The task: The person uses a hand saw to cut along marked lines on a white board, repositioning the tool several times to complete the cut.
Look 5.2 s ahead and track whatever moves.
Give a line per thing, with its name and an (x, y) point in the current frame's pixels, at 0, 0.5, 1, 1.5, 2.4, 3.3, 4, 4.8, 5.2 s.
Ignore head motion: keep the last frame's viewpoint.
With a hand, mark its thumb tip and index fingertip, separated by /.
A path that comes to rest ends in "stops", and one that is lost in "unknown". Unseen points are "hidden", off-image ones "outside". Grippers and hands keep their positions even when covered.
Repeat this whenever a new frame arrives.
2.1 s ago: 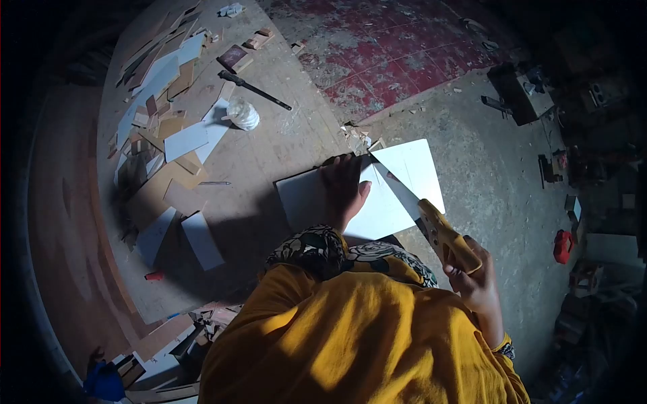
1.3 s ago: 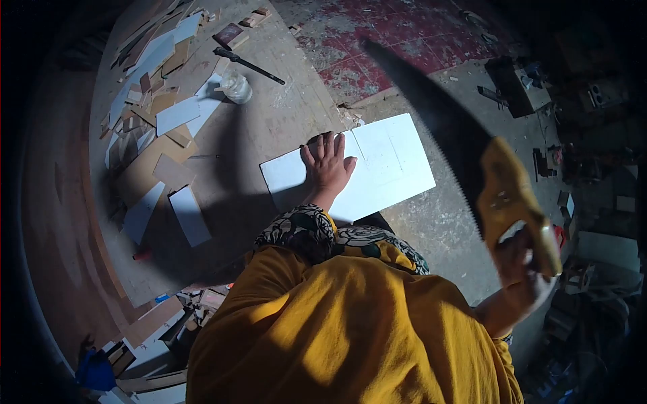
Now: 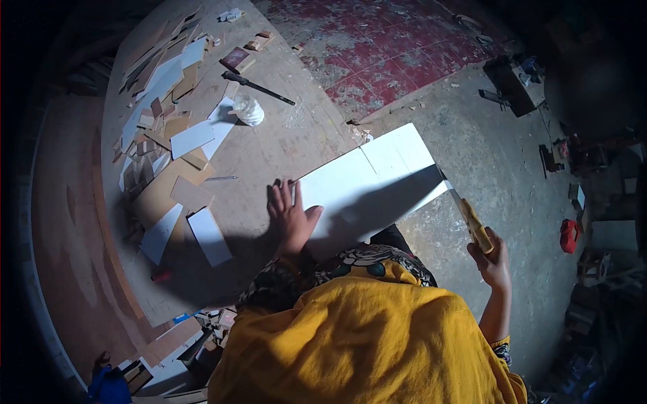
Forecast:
hand saw with yellow handle: (464, 205) (475, 199) (445, 172) (446, 193) (421, 169) (418, 173) stops
large white board with marked lines: (366, 190) (361, 194) (360, 193) (393, 203) (335, 197) stops
left hand: (319, 208)/(295, 181) (302, 210)/(279, 196) (290, 211)/(281, 203) (352, 200)/(346, 200) (263, 220)/(260, 223) (262, 217)/(252, 215) stops
right hand: (468, 244)/(476, 240) (483, 234)/(486, 230) (442, 176)/(448, 176) (447, 191)/(445, 192) (416, 178)/(422, 179) (412, 182)/(416, 182) stops

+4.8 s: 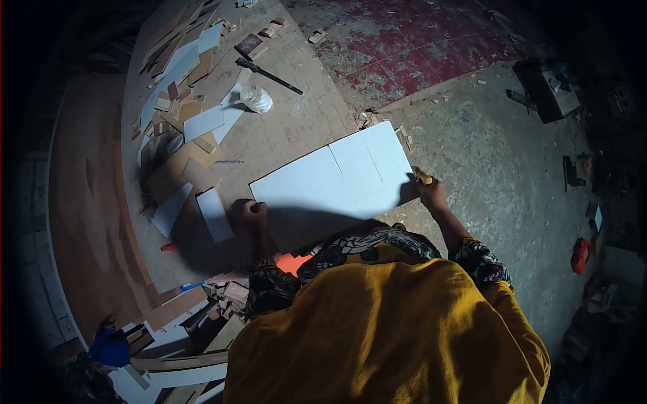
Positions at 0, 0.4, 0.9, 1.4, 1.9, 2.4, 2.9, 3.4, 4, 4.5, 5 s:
hand saw with yellow handle: (420, 175) (420, 174) (423, 173) (422, 174) (423, 174) (423, 175) (423, 175) (422, 176) (424, 175) (423, 174) (441, 139)
left hand: (264, 203)/(254, 201) (264, 202)/(254, 200) (264, 201)/(256, 200) (264, 203)/(257, 201) (274, 198)/(259, 190) (364, 161)/(355, 138) (358, 150)/(357, 131) (358, 150)/(357, 133) (358, 149)/(358, 132) (360, 152)/(357, 131) (362, 156)/(352, 134)
right hand: (413, 183)/(417, 182) (414, 182)/(418, 183) (417, 182)/(419, 180) (417, 183)/(420, 182) (417, 183)/(420, 183) (417, 184)/(421, 185) (417, 184)/(419, 184) (418, 184)/(421, 183) (417, 184)/(421, 184) (417, 183)/(420, 185) (437, 170)/(443, 169)

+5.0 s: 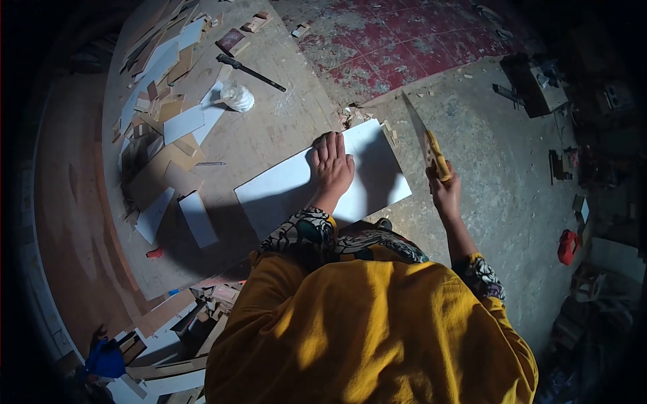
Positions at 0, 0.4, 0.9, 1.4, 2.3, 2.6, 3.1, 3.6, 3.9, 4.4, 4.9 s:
hand saw with yellow handle: (431, 138) (387, 163) (380, 169) (366, 181) (373, 182) (371, 182) (384, 177) (370, 173) (370, 173) (361, 179) (368, 172)
right hand: (426, 171)/(432, 169) (401, 219)/(405, 213) (392, 223)/(399, 221) (380, 236)/(387, 228) (393, 236)/(392, 229) (392, 240)/(388, 227) (393, 228)/(405, 226) (380, 226)/(390, 223) (383, 226)/(388, 220) (374, 231)/(382, 225) (382, 226)/(391, 220)

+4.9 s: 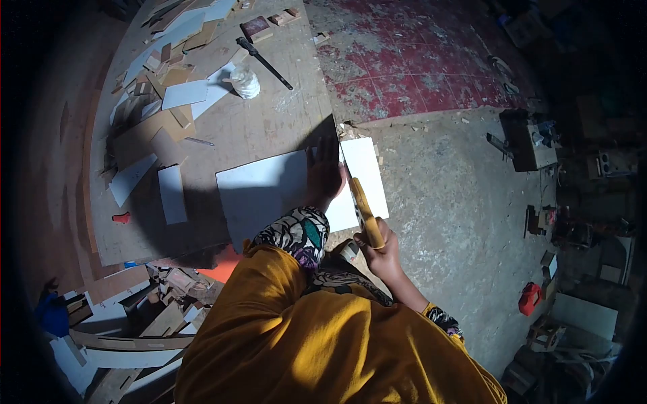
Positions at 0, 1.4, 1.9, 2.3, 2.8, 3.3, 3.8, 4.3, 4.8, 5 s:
hand saw with yellow handle: (355, 185) (371, 196) (378, 200) (403, 200) (390, 201) (391, 202) (408, 194) (358, 182) (361, 181) (349, 182)
right hand: (357, 240)/(367, 236) (373, 249)/(383, 249) (378, 255)/(385, 256) (390, 210)/(399, 213) (380, 210)/(383, 207) (384, 214)/(387, 213) (395, 229)/(403, 229) (361, 236)/(368, 232) (361, 234)/(371, 230) (351, 234)/(360, 228)

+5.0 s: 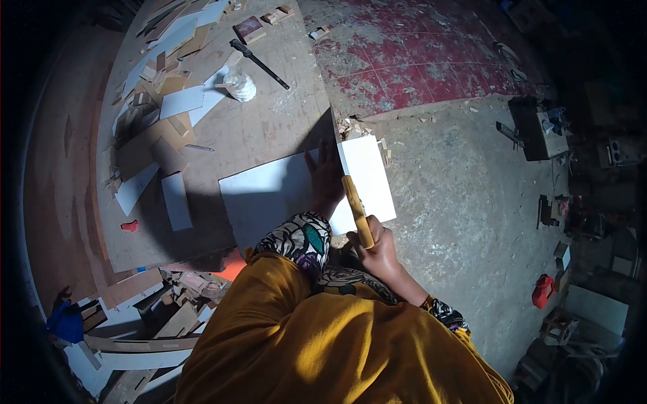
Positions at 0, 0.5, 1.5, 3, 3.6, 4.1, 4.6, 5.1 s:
hand saw with yellow handle: (348, 183) (353, 182) (361, 181) (347, 196) (359, 177) (353, 159) (348, 146) (352, 143)
right hand: (353, 237)/(361, 230) (356, 235)/(366, 231) (361, 231)/(372, 229) (350, 249)/(360, 243) (362, 224)/(373, 223) (357, 200)/(365, 198) (352, 181)/(357, 179) (360, 170)/(363, 167)

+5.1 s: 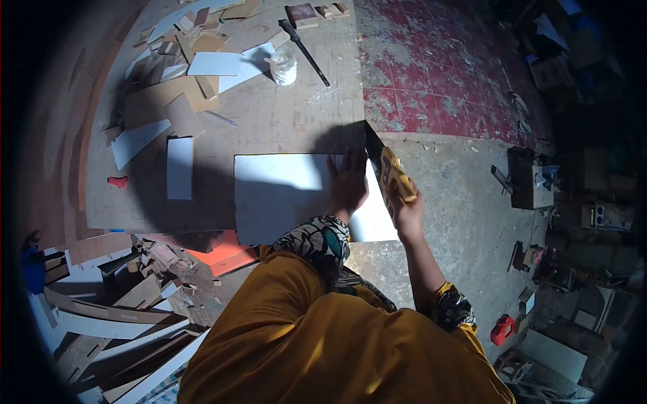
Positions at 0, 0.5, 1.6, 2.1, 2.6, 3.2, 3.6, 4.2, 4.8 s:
hand saw with yellow handle: (386, 159) (386, 159) (387, 163) (402, 188) (390, 175) (382, 143) (399, 166) (391, 179) (396, 178)
right hand: (388, 185)/(390, 183) (384, 183)/(386, 183) (393, 185)/(392, 193) (412, 217)/(410, 218) (396, 207)/(395, 211) (386, 164)/(384, 166) (408, 198)/(408, 200) (393, 213)/(394, 215) (399, 212)/(398, 217)

